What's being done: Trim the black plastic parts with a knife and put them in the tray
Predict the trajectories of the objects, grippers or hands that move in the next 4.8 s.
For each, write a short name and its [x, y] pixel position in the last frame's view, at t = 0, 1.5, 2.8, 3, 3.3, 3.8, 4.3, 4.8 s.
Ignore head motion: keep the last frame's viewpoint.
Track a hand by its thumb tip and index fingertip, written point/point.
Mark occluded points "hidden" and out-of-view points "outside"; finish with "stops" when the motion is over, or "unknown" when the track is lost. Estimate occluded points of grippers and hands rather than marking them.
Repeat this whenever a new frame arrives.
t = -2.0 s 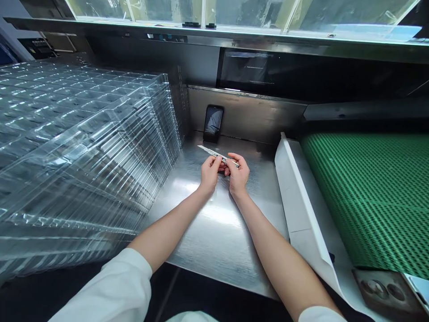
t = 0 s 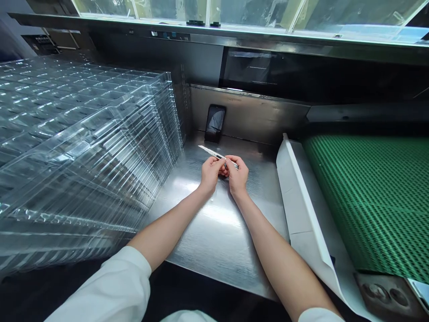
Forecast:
left hand: [228, 156]/[221, 164] [224, 156]/[221, 166] [223, 154]/[219, 165] [220, 152]/[220, 162] [221, 153]/[224, 154] [219, 153]/[221, 154] [222, 155]/[224, 157] [226, 156]/[224, 162]

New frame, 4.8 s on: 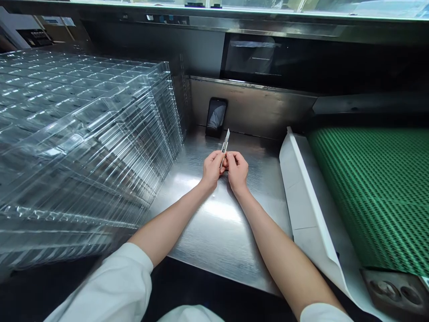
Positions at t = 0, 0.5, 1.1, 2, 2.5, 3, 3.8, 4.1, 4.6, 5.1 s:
silver utility knife: [225, 149] [225, 150] [224, 149] [226, 149] [225, 148] [230, 150] [231, 152] stops
right hand: [228, 152]/[226, 158] [229, 152]/[226, 159] [230, 153]/[225, 159] [228, 152]/[226, 159] [227, 152]/[225, 158] [231, 151]/[227, 158] [235, 152]/[228, 153] stops

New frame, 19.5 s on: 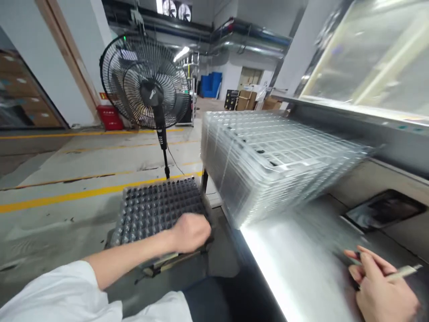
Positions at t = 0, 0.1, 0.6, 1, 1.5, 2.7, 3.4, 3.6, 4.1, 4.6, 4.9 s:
silver utility knife: hidden hidden outside [409, 279] [394, 275] outside outside outside [427, 309] [422, 303] [423, 303]
small black plastic part: hidden hidden hidden hidden [381, 268] [422, 303] [424, 303] [427, 298] outside outside outside
left hand: [209, 232]/[205, 237] [237, 299]/[233, 296] [411, 285]/outside [388, 260]/[386, 262] [377, 256]/[383, 263] outside outside outside outside outside outside

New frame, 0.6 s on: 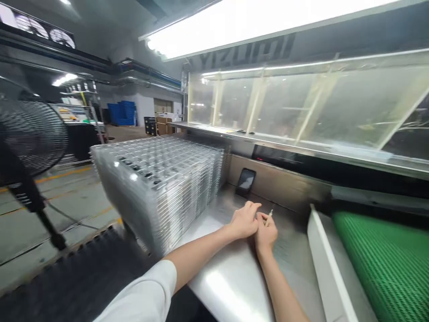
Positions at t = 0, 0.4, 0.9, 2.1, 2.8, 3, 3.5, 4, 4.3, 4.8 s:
silver utility knife: [268, 219] [256, 216] [251, 218] [275, 228] [276, 229] [272, 231] [262, 228] [261, 226] stops
small black plastic part: hidden hidden [248, 217] [260, 226] [260, 225] [260, 221] [259, 215] [258, 214] stops
left hand: [256, 219]/[260, 207] [249, 211]/[250, 212] [246, 212]/[249, 214] [264, 223]/[267, 224] [263, 223]/[268, 223] [262, 221]/[267, 222] [260, 214]/[263, 213] stops
right hand: [259, 212]/[257, 215] [249, 213]/[246, 212] [245, 216]/[243, 212] [262, 220]/[260, 221] [264, 222]/[261, 232] [262, 222]/[259, 229] [262, 223]/[261, 237] stops

